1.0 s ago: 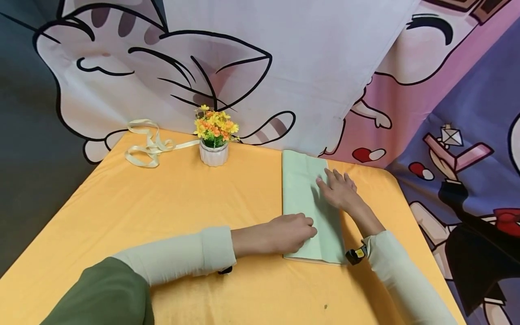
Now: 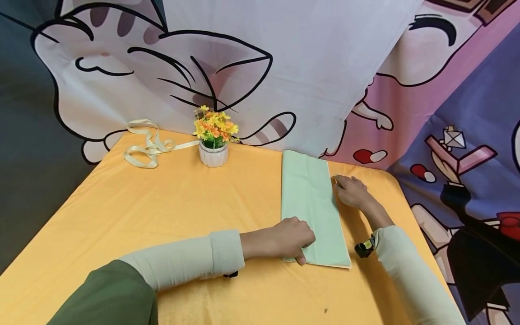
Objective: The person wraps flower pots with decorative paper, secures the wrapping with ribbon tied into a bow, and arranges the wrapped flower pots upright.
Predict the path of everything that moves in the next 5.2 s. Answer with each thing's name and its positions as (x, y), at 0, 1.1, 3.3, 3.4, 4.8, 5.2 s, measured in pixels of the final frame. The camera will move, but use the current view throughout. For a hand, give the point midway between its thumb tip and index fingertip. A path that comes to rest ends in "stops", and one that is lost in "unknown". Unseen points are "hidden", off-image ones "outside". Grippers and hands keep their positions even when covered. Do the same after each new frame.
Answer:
mint green wrapping paper: (312, 207) (308, 201) (280, 202) (280, 202) (273, 201) (271, 200)
left hand: (302, 259) (302, 255) (258, 278) unknown
right hand: (334, 181) (333, 180) (312, 189) (312, 189) (321, 247) (317, 246)

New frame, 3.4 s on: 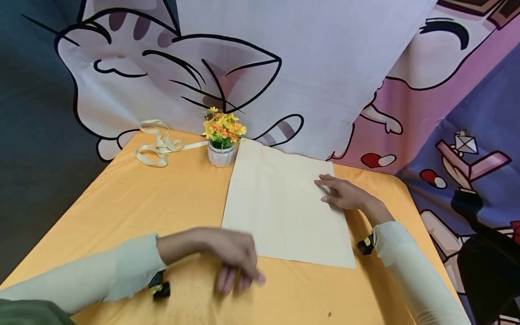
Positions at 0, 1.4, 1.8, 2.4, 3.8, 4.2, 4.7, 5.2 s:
mint green wrapping paper: (286, 203) (279, 202) (277, 201) (270, 208) stops
white pot with yellow flowers: (222, 144) (222, 142) (219, 142) (238, 135) (309, 188) (309, 189) (309, 190) (304, 189)
right hand: (318, 191) (326, 250) (322, 249) (316, 248) (315, 249) (314, 249) (312, 250) (305, 198)

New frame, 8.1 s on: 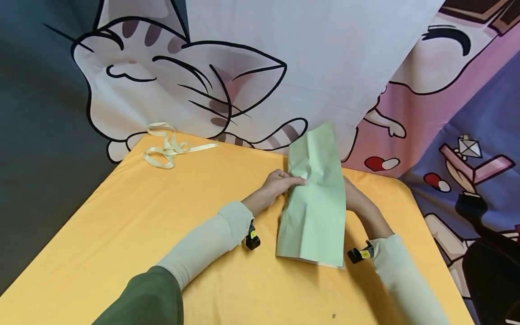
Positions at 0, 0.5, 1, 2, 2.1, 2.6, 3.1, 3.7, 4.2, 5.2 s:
mint green wrapping paper: (315, 199) (319, 199) (318, 207) (313, 219) (312, 219) (309, 217) (311, 184) (308, 182) (307, 182) (262, 170)
white pot with yellow flowers: hidden hidden hidden hidden hidden hidden (316, 156) (312, 154) (311, 154) (265, 143)
left hand: (297, 182) (297, 183) (298, 183) (306, 172) (307, 172) (308, 179) (307, 180) (301, 183) (299, 184) (253, 173)

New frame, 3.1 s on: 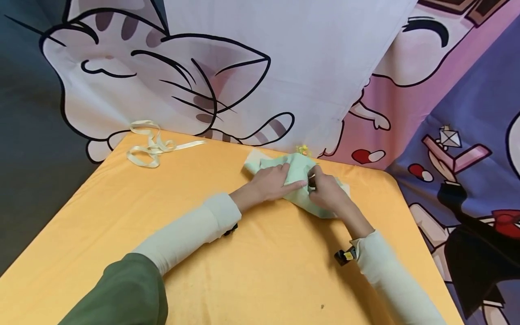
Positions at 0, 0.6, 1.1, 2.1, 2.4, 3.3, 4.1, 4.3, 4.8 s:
mint green wrapping paper: (298, 179) (295, 177) (294, 177) (250, 167) (250, 167) (245, 174) (245, 175) (246, 175) (252, 177)
white pot with yellow flowers: (303, 151) (299, 149) (299, 149) (251, 139) (252, 139) (255, 139) stops
left hand: (295, 175) (288, 178) (287, 180) (241, 170) (241, 171) (211, 164) (219, 151) (228, 161) (234, 149)
right hand: (309, 185) (300, 183) (300, 184) (256, 173) (253, 167) (245, 162) (244, 164) (245, 164) (245, 159)

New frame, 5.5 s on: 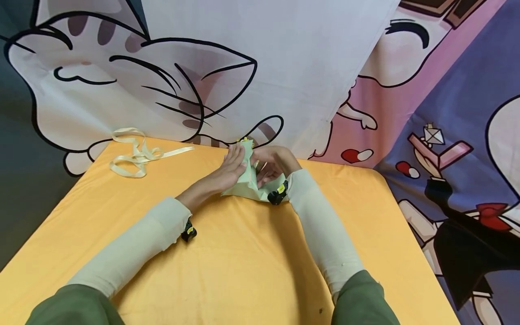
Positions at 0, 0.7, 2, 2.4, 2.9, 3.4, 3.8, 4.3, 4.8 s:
left hand: (243, 153) (244, 157) (253, 164) (254, 170) (244, 162) (239, 162) (244, 166) (247, 169) (246, 171)
right hand: (252, 170) (282, 167) (263, 157) (254, 159) (249, 158) (250, 153) (254, 149) (247, 144) (254, 145)

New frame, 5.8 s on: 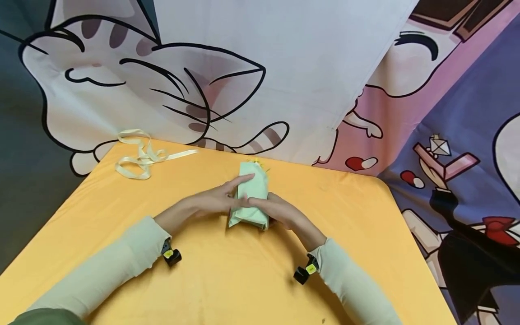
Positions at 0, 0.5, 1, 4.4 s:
left hand: (253, 186) (184, 158) unknown

